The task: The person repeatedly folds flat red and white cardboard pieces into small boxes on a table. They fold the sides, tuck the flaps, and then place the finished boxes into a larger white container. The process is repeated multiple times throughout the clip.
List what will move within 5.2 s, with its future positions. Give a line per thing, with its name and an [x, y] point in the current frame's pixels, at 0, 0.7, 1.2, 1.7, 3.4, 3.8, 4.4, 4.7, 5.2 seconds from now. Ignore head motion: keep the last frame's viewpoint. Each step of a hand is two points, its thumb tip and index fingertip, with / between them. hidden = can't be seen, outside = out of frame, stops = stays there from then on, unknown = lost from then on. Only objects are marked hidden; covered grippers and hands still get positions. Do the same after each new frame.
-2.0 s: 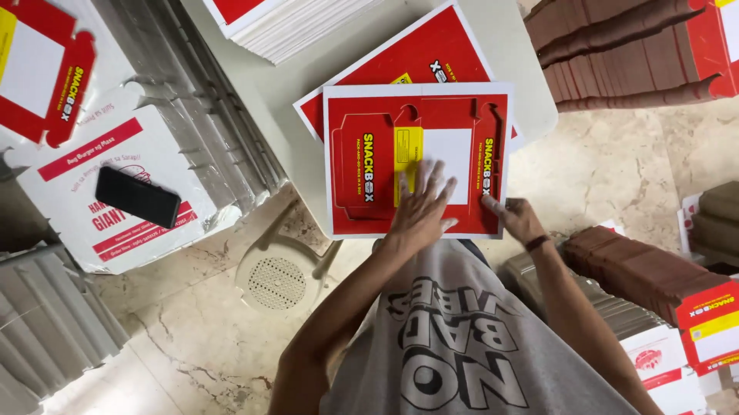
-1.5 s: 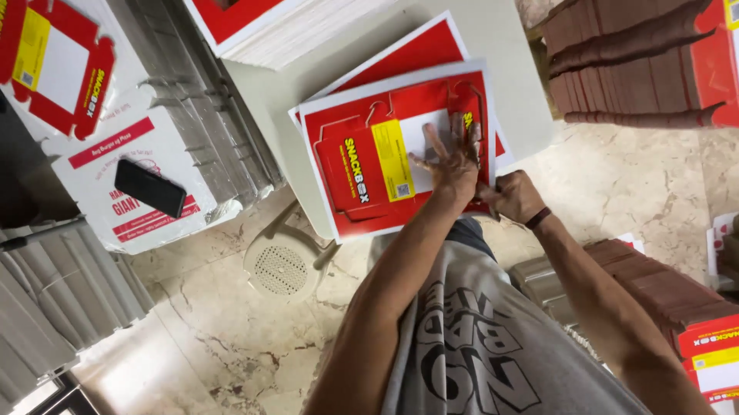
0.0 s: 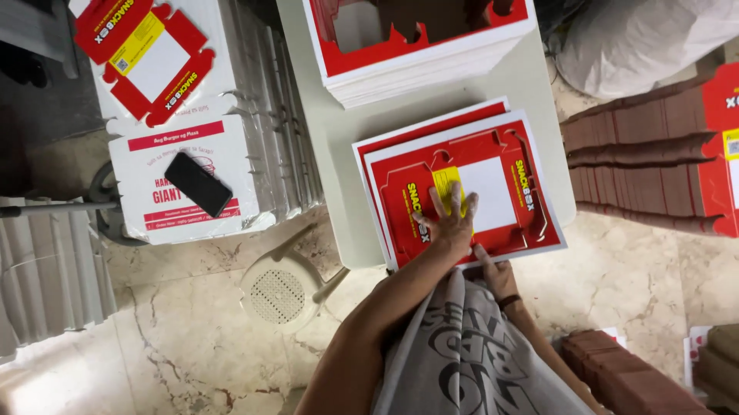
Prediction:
red die-cut snack box blanks: [460, 196] [454, 196] [458, 202] [468, 199] [459, 185] [459, 185] [445, 180] [444, 180] [456, 186]
red and white cardboard offcut frames: [464, 194] [457, 194] [458, 198] [469, 185] outside stops
left hand: [459, 244]/[473, 196] [452, 224]/[465, 197] [397, 169]/[396, 139] [381, 203]/[380, 165] outside [350, 197]/[346, 186] [387, 173]/[366, 178] [389, 177]/[361, 180] [421, 189]/[382, 176]
right hand: [468, 247]/[472, 259] [482, 251]/[485, 282] [539, 225]/[548, 222] [560, 224]/[565, 203] outside [544, 143]/[528, 144] [524, 154]/[507, 153] [510, 145]/[510, 146] [510, 167]/[521, 154]

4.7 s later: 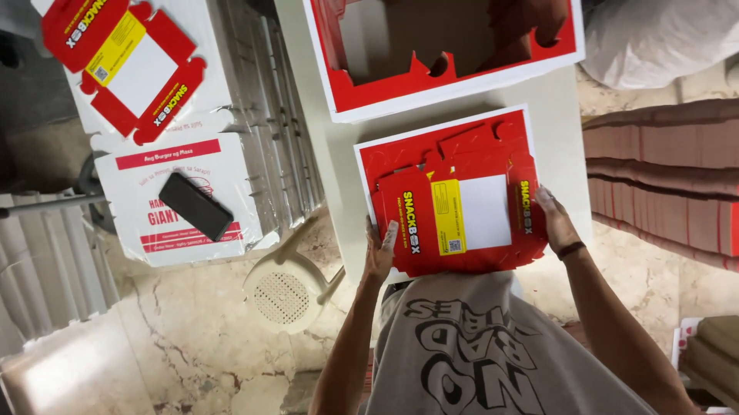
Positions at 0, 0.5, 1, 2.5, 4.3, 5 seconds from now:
red die-cut snack box blanks: [460, 217] [469, 216] [512, 231] outside hidden outside
red die-cut snack box blanks: hidden hidden [444, 182] [444, 182] [444, 182] [434, 194]
red and white cardboard offcut frames: hidden hidden [444, 182] [444, 182] [444, 182] [434, 194]
left hand: [401, 216]/[369, 210] [435, 226]/[392, 207] [421, 253]/[409, 240] outside [389, 248]/[364, 234] [411, 269]/[388, 245]
right hand: [532, 182]/[530, 175] [527, 192]/[538, 176] [595, 224]/[602, 213] outside [566, 201]/[577, 194] [515, 207]/[529, 202]

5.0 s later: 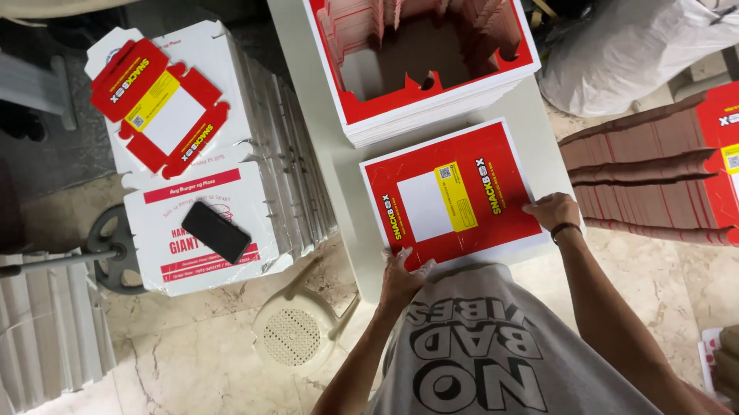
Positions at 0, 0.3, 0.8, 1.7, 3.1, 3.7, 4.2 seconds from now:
left hand: [441, 260]/[414, 247] [439, 264]/[415, 250] [441, 266]/[415, 250] [442, 270]/[416, 252] [450, 272]/[421, 252] [439, 277]/[418, 252] [426, 273]/[415, 254]

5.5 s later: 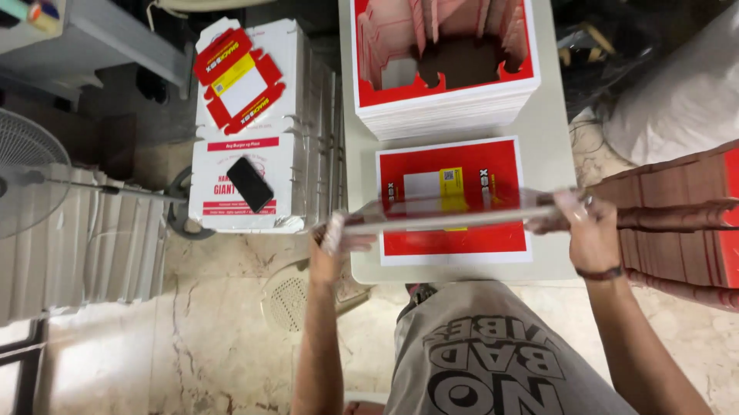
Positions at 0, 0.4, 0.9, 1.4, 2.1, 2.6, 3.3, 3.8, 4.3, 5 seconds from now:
red die-cut snack box blanks: [453, 214] [438, 193] [445, 202] [447, 232] [459, 235] [459, 232] [462, 227] [461, 222] [470, 221] [479, 208]
red and white cardboard offcut frames: [453, 214] [438, 193] [447, 206] [447, 232] [461, 236] [461, 233] [462, 227] [461, 222] [472, 221] [481, 208]
left hand: [339, 218]/[362, 218] [329, 165]/[340, 183] [366, 248]/[362, 233] [435, 260]/[408, 219] [502, 267]/[513, 219] [498, 261]/[512, 222] [490, 251]/[513, 216] [465, 261]/[500, 229] [475, 248]/[507, 218] [468, 252]/[491, 218]
right hand: [560, 195]/[542, 212] [542, 153]/[536, 179] [531, 249]/[538, 236] [521, 271]/[511, 272] [536, 274]/[528, 284] [519, 218]/[524, 241] [531, 174]/[537, 187] [489, 268]/[489, 286] [495, 260]/[506, 251] [489, 260]/[488, 267]

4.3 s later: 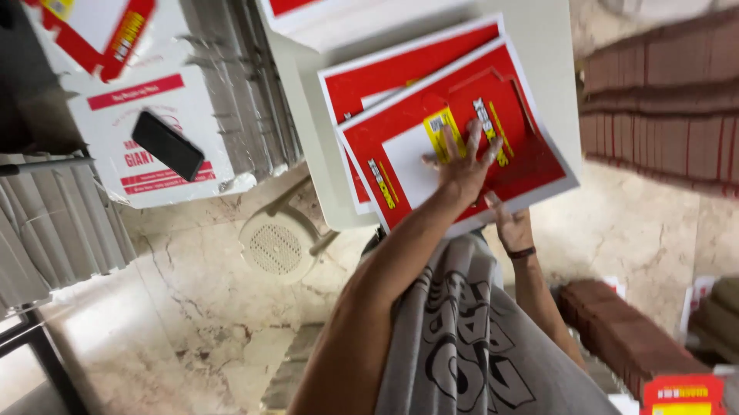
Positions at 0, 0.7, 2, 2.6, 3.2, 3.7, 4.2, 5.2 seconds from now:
red die-cut snack box blanks: [453, 138] [463, 123] [464, 132] [463, 147] [415, 152] [414, 141] [419, 135] [427, 135]
red and white cardboard offcut frames: [455, 138] [465, 123] [464, 132] [465, 147] [415, 150] [414, 139] [418, 133] [427, 133]
left hand: [462, 175]/[497, 132] [456, 181]/[479, 137] [399, 173]/[438, 131] [384, 167]/[365, 140] [467, 255]/[459, 254] [479, 190]/[487, 137] [477, 171]/[493, 126] [438, 182]/[453, 127]
right hand: [486, 183]/[496, 167] [480, 188]/[479, 194] [394, 221]/[398, 203] [458, 215]/[460, 225] [521, 194]/[510, 196] [482, 184]/[505, 196] [500, 186]/[509, 204] [447, 192]/[434, 211]

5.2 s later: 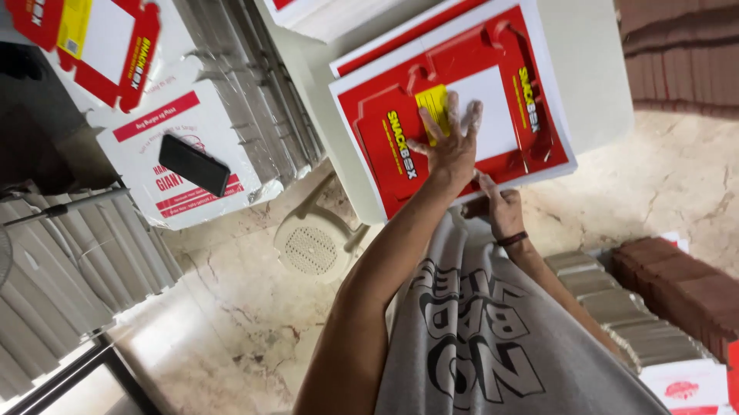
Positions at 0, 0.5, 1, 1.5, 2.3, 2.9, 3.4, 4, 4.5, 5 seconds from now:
red die-cut snack box blanks: [450, 115] [460, 112] [464, 117] [467, 119] [465, 122] [465, 118] [465, 118] [465, 118] [465, 118] [454, 132]
red and white cardboard offcut frames: [450, 113] [461, 110] [464, 114] [467, 117] [464, 116] [466, 126] outside outside outside outside
left hand: [468, 163]/[479, 102] [446, 179]/[442, 157] [464, 170]/[470, 108] [447, 129]/[441, 89] [372, 114]/[367, 81] [361, 157]/[342, 114] outside outside outside [405, 161]/[372, 155]
right hand: [480, 172]/[469, 194] [478, 163]/[468, 194] [478, 177]/[482, 199] [502, 175]/[487, 203] [564, 126]/[574, 114] [590, 126]/[595, 101] outside outside outside [522, 105]/[547, 65]

